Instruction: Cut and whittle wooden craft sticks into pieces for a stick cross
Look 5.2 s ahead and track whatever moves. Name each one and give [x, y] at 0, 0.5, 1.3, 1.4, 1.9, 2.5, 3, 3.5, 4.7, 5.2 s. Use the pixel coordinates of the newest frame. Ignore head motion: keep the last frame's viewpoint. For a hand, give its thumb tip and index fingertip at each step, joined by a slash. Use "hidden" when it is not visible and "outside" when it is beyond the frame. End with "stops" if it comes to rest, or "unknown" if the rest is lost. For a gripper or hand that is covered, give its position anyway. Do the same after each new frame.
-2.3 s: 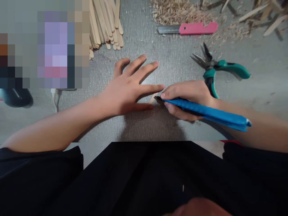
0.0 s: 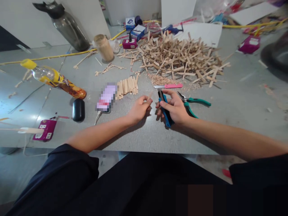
blue utility knife: [165, 109] [168, 113] [169, 116] [170, 116] [171, 119] [180, 111] stops
short wooden craft stick: [149, 104] [152, 95] [157, 100] [157, 100] [157, 102] [157, 106] stops
left hand: [153, 99]/[150, 102] [153, 98]/[152, 105] [156, 103]/[155, 110] [156, 103]/[154, 110] [155, 104]/[153, 111] [152, 104]/[149, 109] [152, 106]/[151, 109] [154, 106]/[153, 108] [156, 106]/[151, 109] [157, 106]/[151, 108]
right hand: [158, 101]/[164, 94] [155, 102]/[158, 104] [156, 103]/[158, 107] [156, 104]/[158, 106] [159, 107]/[159, 108] [161, 111]/[165, 107] [159, 110]/[163, 108] stops

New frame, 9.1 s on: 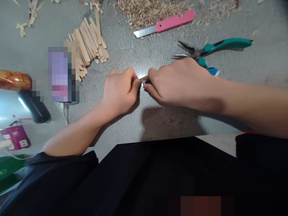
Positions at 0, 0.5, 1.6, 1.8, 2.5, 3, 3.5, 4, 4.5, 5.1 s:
blue utility knife: [181, 77] [181, 78] [183, 73] [179, 66] [171, 67] [167, 94] [169, 96] [168, 99] [171, 100] [171, 96]
short wooden craft stick: [144, 79] [143, 78] [145, 76] [142, 70] [146, 77] [140, 72] [141, 74] [142, 76] [142, 78] [143, 75]
left hand: [140, 80]/[136, 85] [143, 79]/[134, 86] [141, 77]/[132, 85] [142, 71]/[131, 82] [158, 93]/[148, 67] [151, 83]/[141, 56] [150, 85]/[142, 60] [148, 87]/[144, 61] [147, 92]/[146, 61] [149, 91]/[146, 56]
right hand: [146, 84]/[154, 80] [144, 86]/[152, 82] [148, 84]/[158, 83] [149, 76]/[153, 75] [135, 64]/[154, 59] [144, 81]/[156, 87] [147, 81]/[157, 88] [148, 88]/[152, 93] [148, 89]/[152, 93] [146, 84]/[154, 96]

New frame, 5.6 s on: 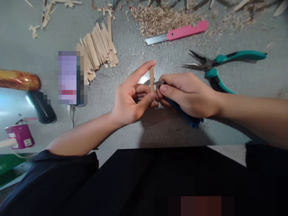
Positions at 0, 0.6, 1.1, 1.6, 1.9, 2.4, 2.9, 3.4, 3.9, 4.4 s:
blue utility knife: [177, 105] [178, 107] [178, 108] [181, 112] [181, 113] [183, 107] [179, 105] [177, 107] stops
short wooden craft stick: [152, 80] [153, 83] [153, 84] [154, 86] [155, 86] [154, 84] [155, 85] [152, 82] stops
left hand: [160, 96]/[154, 60] [159, 97]/[154, 66] [158, 97]/[155, 68] [158, 100]/[164, 74] [158, 102]/[166, 75] [161, 100]/[163, 69] [160, 103]/[160, 68] [160, 96]/[156, 73] [165, 93]/[150, 92] [166, 90]/[151, 95]
right hand: [154, 88]/[165, 101] [153, 90]/[162, 99] [155, 92]/[165, 99] [159, 97]/[168, 100] [156, 99]/[168, 99] [157, 91]/[165, 103] [151, 87]/[166, 101] [154, 89]/[163, 101] stops

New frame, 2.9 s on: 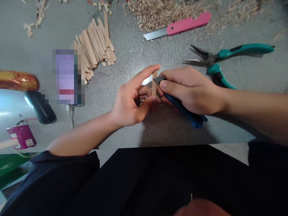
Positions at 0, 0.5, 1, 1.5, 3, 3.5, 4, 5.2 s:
blue utility knife: [179, 103] [177, 106] [176, 105] [176, 106] [175, 102] [176, 103] [183, 114] [177, 104]
short wooden craft stick: [154, 83] [151, 80] [151, 80] [153, 79] [155, 74] [155, 75] [157, 79] [153, 77]
left hand: [160, 101]/[160, 65] [160, 95]/[155, 70] [165, 91]/[149, 91] [165, 88]/[150, 94] [163, 88]/[156, 103] [161, 89]/[155, 102] [157, 96]/[151, 103] [165, 91]/[156, 103]
right hand: [150, 85]/[166, 99] [153, 87]/[163, 100] [154, 87]/[167, 97] [154, 87]/[165, 98] [153, 82]/[161, 98] [154, 83]/[161, 98] [159, 87]/[168, 99] [153, 83]/[163, 98]

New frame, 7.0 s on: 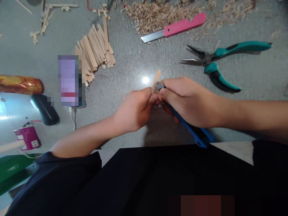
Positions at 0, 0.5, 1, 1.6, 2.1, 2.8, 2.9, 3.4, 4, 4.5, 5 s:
blue utility knife: [182, 117] [180, 111] [178, 106] [176, 106] [182, 114] [181, 109] [180, 108] [176, 105] [178, 106] [177, 108] [187, 114]
short wooden craft stick: [156, 82] [153, 79] [152, 77] [151, 76] [155, 82] [152, 80] [152, 78] [151, 76] [151, 76] [151, 77] [153, 81]
left hand: [166, 95]/[154, 107] [164, 92]/[153, 105] [164, 90]/[153, 104] [162, 90]/[150, 104] [159, 95]/[153, 106] [164, 94]/[153, 104] [164, 92]/[153, 103] [165, 88]/[149, 102] [165, 88]/[149, 104] [164, 88]/[151, 105] [162, 90]/[153, 104]
right hand: [157, 90]/[166, 103] [153, 89]/[161, 102] [148, 88]/[159, 100] [149, 83]/[161, 97] [152, 89]/[166, 102] [150, 89]/[165, 101] [150, 88]/[164, 99] [149, 84]/[162, 96] [149, 89]/[161, 99] [146, 89]/[162, 101] [154, 90]/[166, 102]

